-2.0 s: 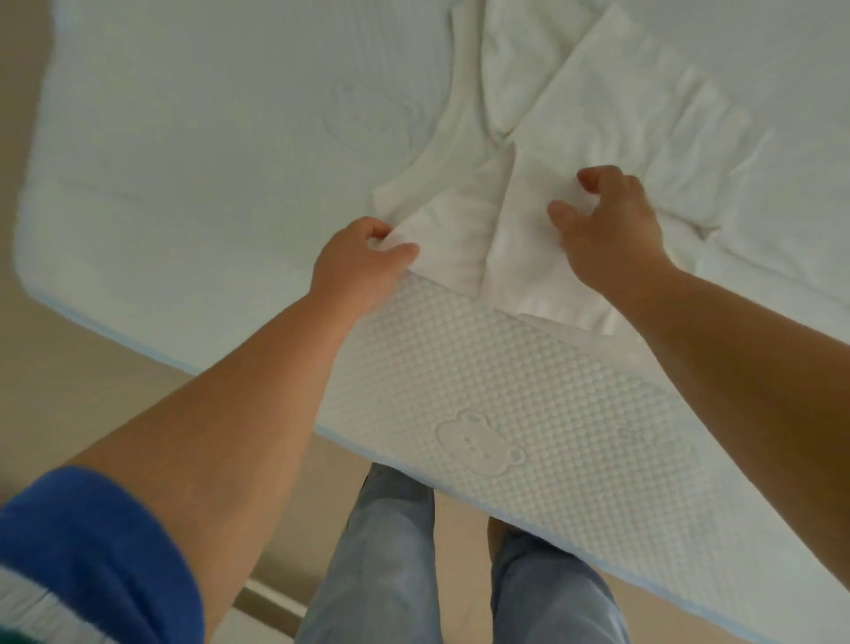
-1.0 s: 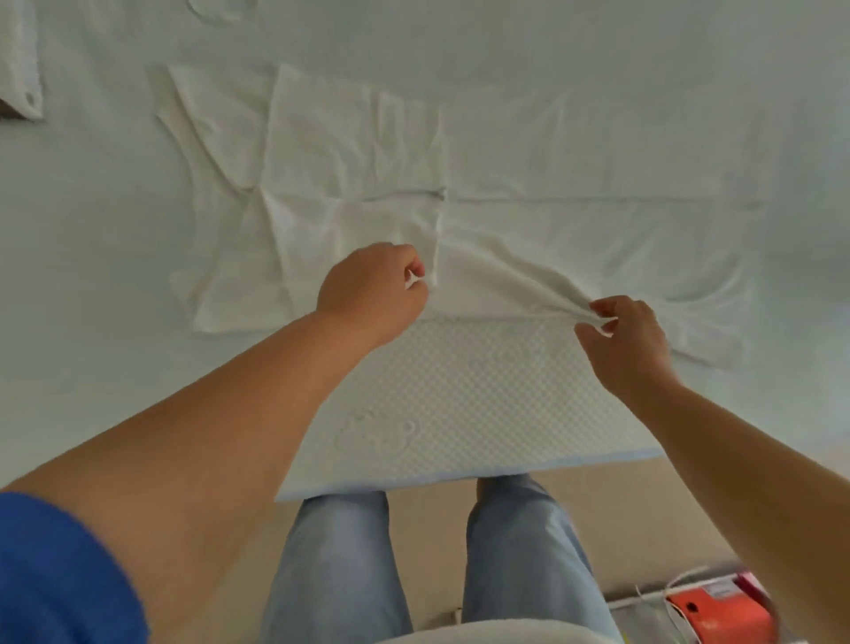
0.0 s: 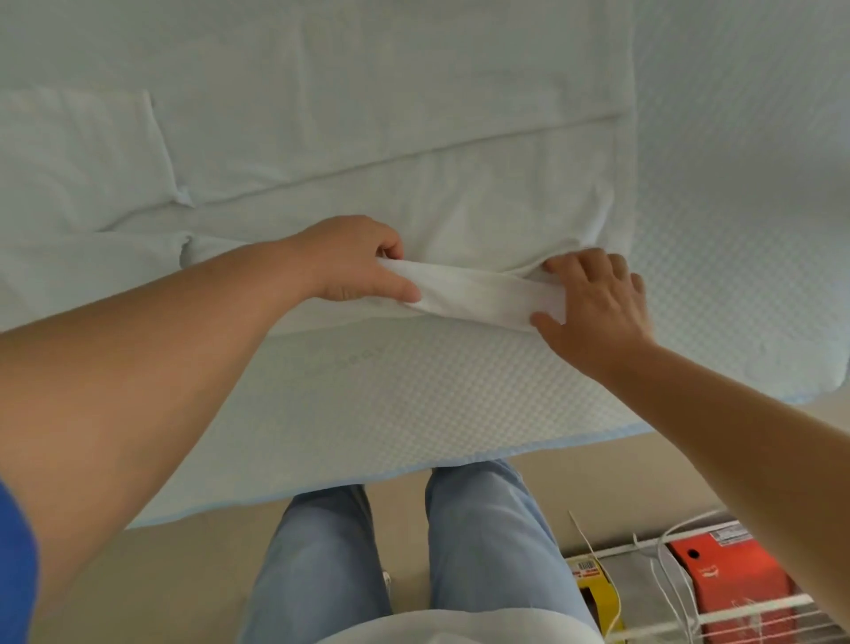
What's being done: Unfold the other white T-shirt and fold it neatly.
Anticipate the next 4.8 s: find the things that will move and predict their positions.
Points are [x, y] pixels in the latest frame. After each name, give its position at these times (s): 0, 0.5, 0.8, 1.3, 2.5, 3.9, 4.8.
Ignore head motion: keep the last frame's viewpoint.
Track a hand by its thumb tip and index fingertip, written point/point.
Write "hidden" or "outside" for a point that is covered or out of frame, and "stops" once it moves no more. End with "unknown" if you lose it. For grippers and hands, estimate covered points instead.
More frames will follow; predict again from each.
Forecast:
white T-shirt with colorful cartoon print: [279, 179] [282, 147] [278, 165] [363, 77] [285, 183] [265, 161] [279, 187]
left hand: [417, 293]/[398, 274] [403, 188]/[395, 182] [431, 173]/[419, 168] [588, 160]/[563, 148] [239, 245]/[231, 222] [359, 251]/[321, 179] [415, 197]/[402, 132]
right hand: [532, 312]/[549, 266] [581, 144]/[592, 136] [571, 167]/[608, 152] [609, 178]/[595, 170] [434, 193]/[435, 160] [551, 210]/[598, 145] [595, 103]/[610, 128]

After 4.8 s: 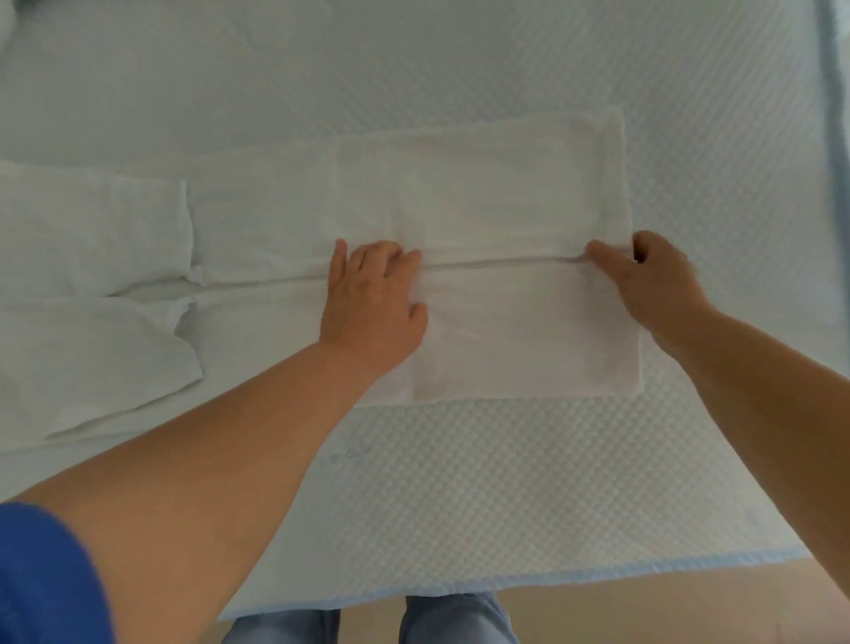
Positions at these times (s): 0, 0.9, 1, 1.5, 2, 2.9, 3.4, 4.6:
white T-shirt with colorful cartoon print: [286, 279] [132, 291] [124, 290] [96, 298] [93, 292] [197, 291] [234, 279] outside
left hand: [416, 301]/[410, 242] [152, 423]/[137, 376] [147, 419]/[139, 372] [117, 411]/[141, 396] [115, 311]/[146, 318] [153, 198]/[141, 225] [214, 261]/[194, 208] outside
right hand: [589, 238]/[601, 260] [158, 242]/[184, 251] [150, 269]/[171, 277] [138, 259]/[167, 264] [159, 359]/[173, 326] [336, 159]/[375, 161] [294, 266]/[318, 204] outside

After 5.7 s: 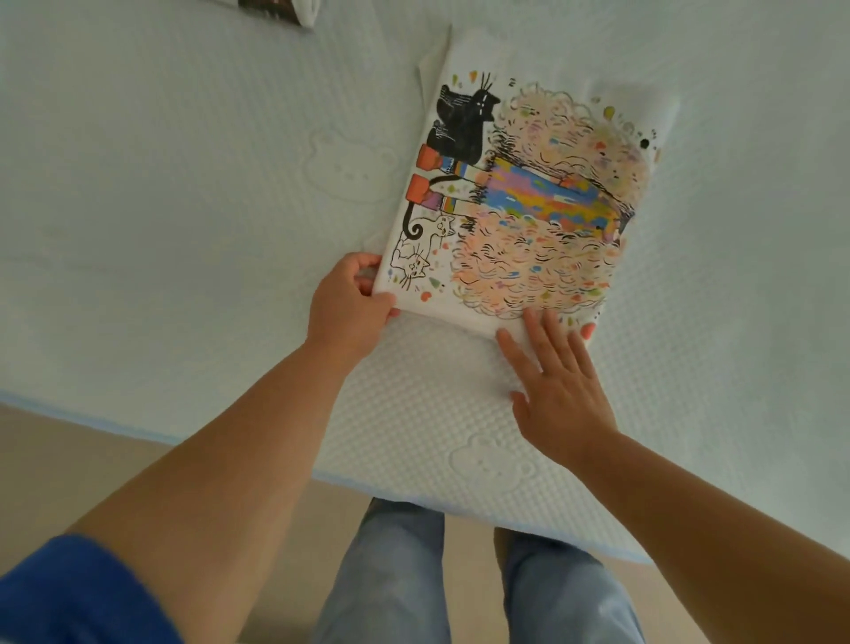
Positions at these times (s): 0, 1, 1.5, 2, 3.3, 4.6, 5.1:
white T-shirt with colorful cartoon print: [525, 193] [535, 202] [489, 143] [396, 212] [403, 240] outside outside
left hand: [389, 298]/[384, 264] [402, 285]/[419, 277] [311, 236]/[347, 231] [254, 173]/[281, 205] [284, 241]/[285, 262] outside outside
right hand: [511, 383]/[504, 320] [449, 310]/[486, 226] [493, 207]/[451, 175] [528, 167]/[510, 177] [508, 263]/[511, 271] outside outside

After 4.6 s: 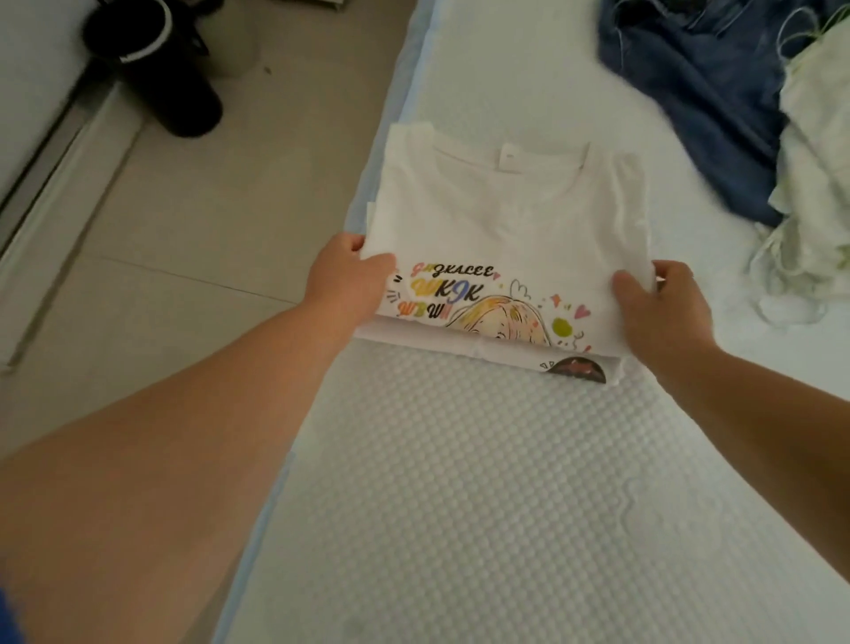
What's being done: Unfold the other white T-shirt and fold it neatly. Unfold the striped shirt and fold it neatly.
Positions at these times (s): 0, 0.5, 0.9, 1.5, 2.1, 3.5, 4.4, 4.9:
white pinstriped shirt: [817, 166] [817, 166] [817, 166] outside outside hidden hidden hidden
left hand: [387, 255]/[377, 246] [414, 306]/[390, 264] [717, 465]/[713, 384] [691, 442]/[688, 386] outside unknown
right hand: [622, 268]/[638, 264] [611, 325]/[642, 310] [787, 405]/[802, 353] outside outside unknown

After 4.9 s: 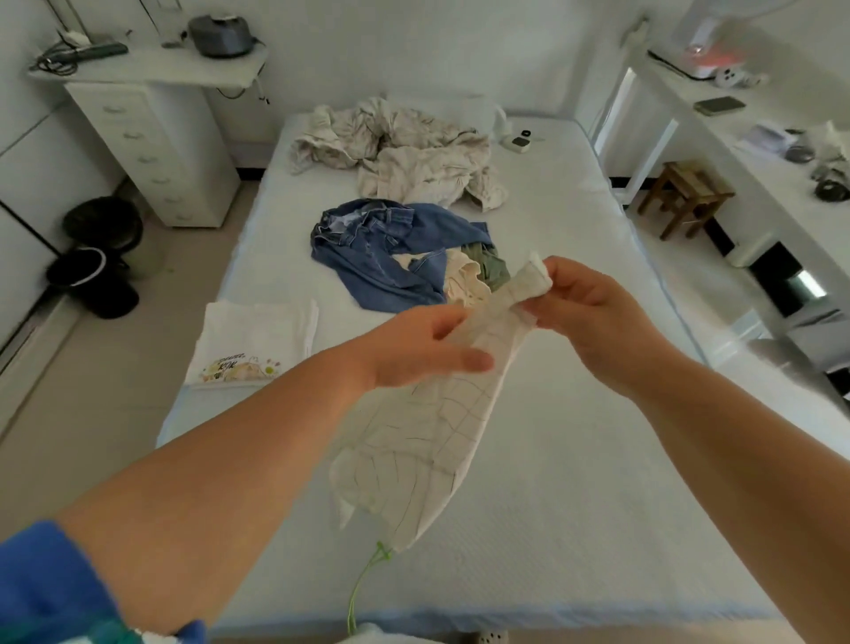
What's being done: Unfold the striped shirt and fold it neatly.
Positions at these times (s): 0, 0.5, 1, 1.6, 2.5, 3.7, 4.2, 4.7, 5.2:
white pinstriped shirt: [425, 425] [486, 414] [479, 418] [512, 459] [542, 403] [539, 403] [523, 391] [527, 418] [554, 446]
left hand: [504, 355]/[494, 351] [495, 299]/[471, 335] [535, 271]/[506, 314] [463, 406]/[464, 391] [416, 326]/[394, 335] [435, 390]/[425, 398] [403, 288]/[401, 308] [384, 390]/[355, 380] [413, 366]/[410, 382]
right hand: [511, 302]/[508, 295] [540, 284]/[552, 267] [524, 345]/[532, 346] [541, 344]/[536, 326] [651, 312]/[643, 287] [648, 290]/[642, 292] [656, 361]/[649, 361] [692, 359]/[690, 376] [752, 391]/[738, 394]

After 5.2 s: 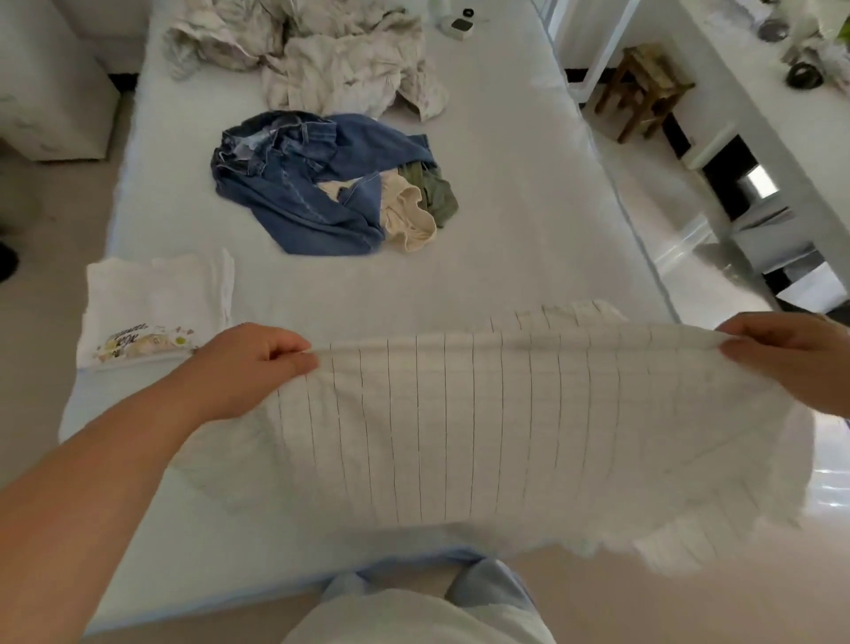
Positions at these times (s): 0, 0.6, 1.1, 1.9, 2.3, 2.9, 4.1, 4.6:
white pinstriped shirt: [498, 432] [460, 376] [433, 363] [401, 369] [387, 368] [364, 369] [366, 397] [371, 404]
left hand: [319, 353]/[316, 376] [341, 295]/[342, 306] [374, 333]/[365, 310] [312, 344]/[323, 365] [312, 380]/[315, 386] [264, 372]/[250, 371] [280, 498]/[285, 494] [284, 499]/[268, 470]
right hand: [718, 343]/[703, 347] [519, 268]/[514, 270] [462, 321]/[464, 296] [328, 316]/[316, 286] [298, 313]/[318, 312] [300, 301]/[303, 286] [365, 486]/[358, 486] [393, 479]/[388, 477]

